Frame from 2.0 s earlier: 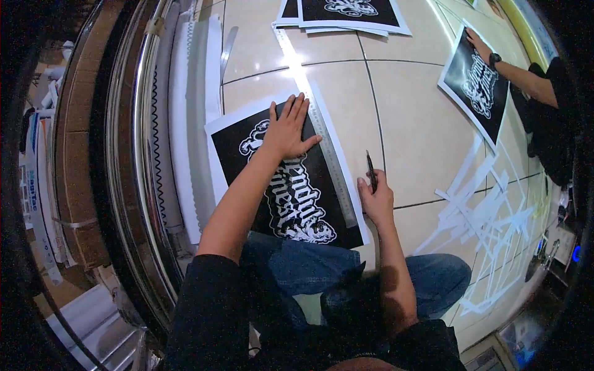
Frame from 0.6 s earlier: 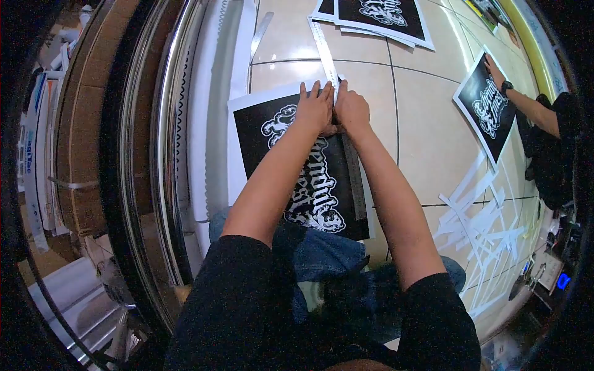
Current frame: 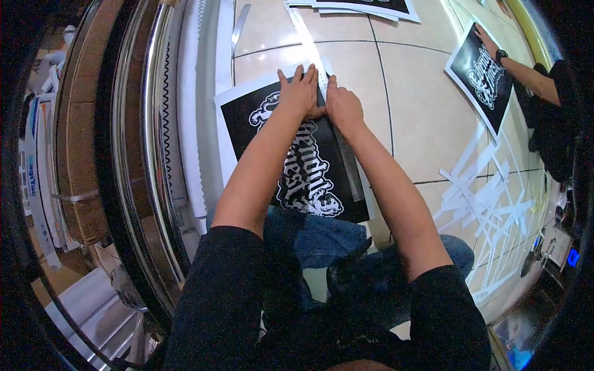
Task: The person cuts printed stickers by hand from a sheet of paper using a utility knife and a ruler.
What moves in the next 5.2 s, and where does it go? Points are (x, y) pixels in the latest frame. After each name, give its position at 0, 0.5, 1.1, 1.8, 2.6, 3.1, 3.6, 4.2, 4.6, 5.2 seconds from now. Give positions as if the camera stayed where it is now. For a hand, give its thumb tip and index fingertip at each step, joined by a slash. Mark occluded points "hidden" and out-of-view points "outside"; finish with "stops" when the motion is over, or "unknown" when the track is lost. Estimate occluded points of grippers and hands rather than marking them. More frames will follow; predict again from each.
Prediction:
black printed sticker sheet: (295, 148) (295, 148) (295, 148) (295, 148) (295, 148) (295, 148) (293, 160) (324, 148) (303, 138) (297, 143)
steel ruler: (324, 91) (333, 108) hidden hidden (319, 122) (318, 121) (318, 121) (357, 120) (351, 115) (334, 109)
black utility knife: (329, 79) (351, 132) (356, 154) (376, 184) (411, 116) (469, 155) (373, 191) (380, 194) (384, 184) (374, 185)
narrow white paper strip: (353, 125) (353, 125) (353, 125) (364, 147) (394, 118) (460, 140) (459, 132) stops
right hand: (331, 91)/(337, 80) (353, 152)/(357, 133) (359, 175)/(363, 154) (380, 207)/(385, 183) (386, 121)/(416, 114) (461, 155)/(473, 154) (360, 199)/(375, 194) (353, 203)/(377, 191) (373, 193)/(389, 185) (362, 196)/(374, 191)

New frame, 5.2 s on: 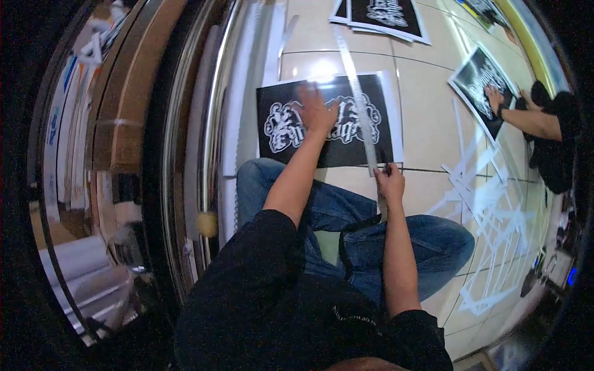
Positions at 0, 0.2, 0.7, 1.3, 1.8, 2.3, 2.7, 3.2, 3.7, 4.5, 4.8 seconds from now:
black printed sticker sheet: (325, 121) (322, 122) (295, 115) (300, 120) stops
steel ruler: (357, 96) (358, 96) (357, 98) (356, 103) (353, 104) (355, 104) (357, 112) stops
black utility knife: (385, 162) (385, 161) (381, 165) (384, 152) (375, 151) (379, 148) stops
left hand: (338, 103)/(311, 82) (290, 119)/(254, 122) (245, 105)/(227, 101) (356, 123)/(351, 92) (354, 113)/(349, 88) stops
right hand: (375, 170)/(385, 169) (375, 169)/(384, 169) (371, 172)/(383, 172) (373, 161)/(385, 163) (363, 156)/(376, 159) stops

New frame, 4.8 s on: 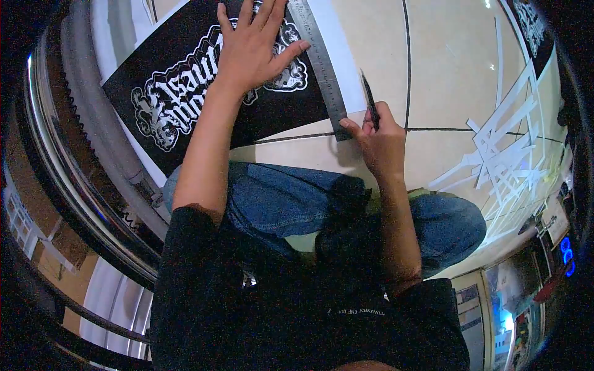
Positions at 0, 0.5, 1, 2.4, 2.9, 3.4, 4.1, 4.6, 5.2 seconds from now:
steel ruler: (312, 42) (299, 7) outside outside (297, 1) outside outside outside outside
black utility knife: (370, 100) (372, 104) (372, 104) (373, 105) (371, 104) (378, 59) outside outside outside
right hand: (344, 121)/(369, 119) (347, 121)/(371, 123) (348, 122)/(371, 127) (347, 123)/(371, 127) (349, 124)/(371, 119) (377, 81)/(381, 71) outside outside outside

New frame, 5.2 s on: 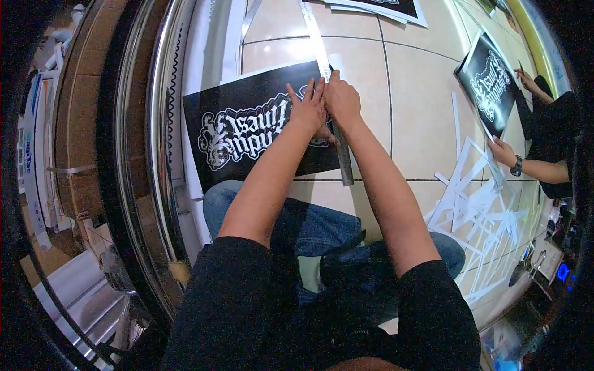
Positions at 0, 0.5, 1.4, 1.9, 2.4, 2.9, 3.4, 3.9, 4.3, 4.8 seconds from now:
black printed sticker sheet: (260, 126) (260, 126) (260, 126) (260, 126) (260, 126) (260, 126) (277, 135) (290, 115) (295, 126) (291, 127)
steel ruler: (326, 76) (330, 89) (334, 100) (335, 107) (332, 97) (330, 92) (357, 101) (366, 103) (348, 116) (341, 120)
black utility knife: (332, 71) (339, 98) (353, 164) (357, 189) (382, 133) (468, 190) (376, 175) (393, 180) (366, 185) (369, 181)
wide white paper strip: (350, 98) (350, 98) (350, 98) (350, 98) (353, 119) (466, 160) (457, 203) stops
left hand: (328, 133)/(326, 86) (322, 109)/(325, 85) unknown
right hand: (326, 83)/(337, 78) (338, 112)/(346, 99) (353, 183)/(360, 167) (357, 212)/(364, 194) (361, 144)/(387, 133) (453, 187)/(471, 190) (354, 186)/(380, 176) (384, 188)/(391, 184) (362, 189)/(365, 180) (362, 188)/(370, 189)

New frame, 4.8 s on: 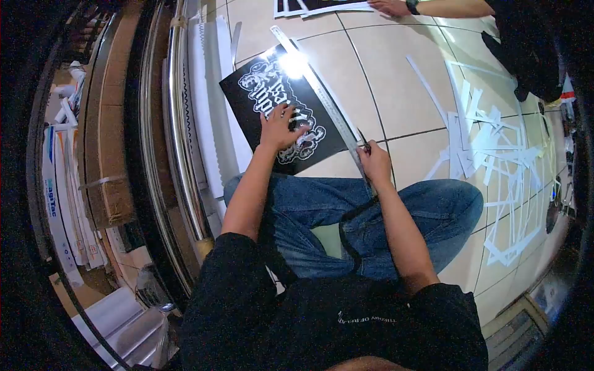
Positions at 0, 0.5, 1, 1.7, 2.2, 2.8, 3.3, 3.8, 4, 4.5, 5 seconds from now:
steel ruler: (324, 96) (321, 93) (325, 97) (330, 108) (335, 118) (335, 120) (336, 122) (336, 124) (335, 121) (321, 99) (320, 98)
left hand: (308, 129)/(291, 107) (319, 98)/(302, 74) (322, 99)/(306, 76) stops

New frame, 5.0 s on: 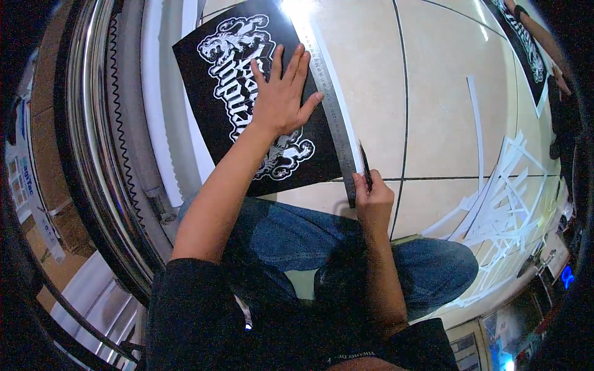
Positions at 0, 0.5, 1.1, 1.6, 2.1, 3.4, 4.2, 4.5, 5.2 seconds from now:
steel ruler: (324, 82) (324, 81) (326, 89) (328, 97) (327, 98) (322, 69) (311, 51) (312, 55) (326, 88)
black utility knife: (366, 166) (366, 167) (366, 167) (365, 166) (365, 166) (333, 63) (313, 36) (315, 41) (341, 110)
right hand: (355, 173)/(364, 184) (356, 173)/(365, 184) (357, 174)/(365, 183) (356, 175)/(364, 179) (356, 175)/(364, 180) (337, 78)/(342, 77) (306, 52)/(322, 52) (309, 57)/(325, 57) (345, 134)/(351, 119)

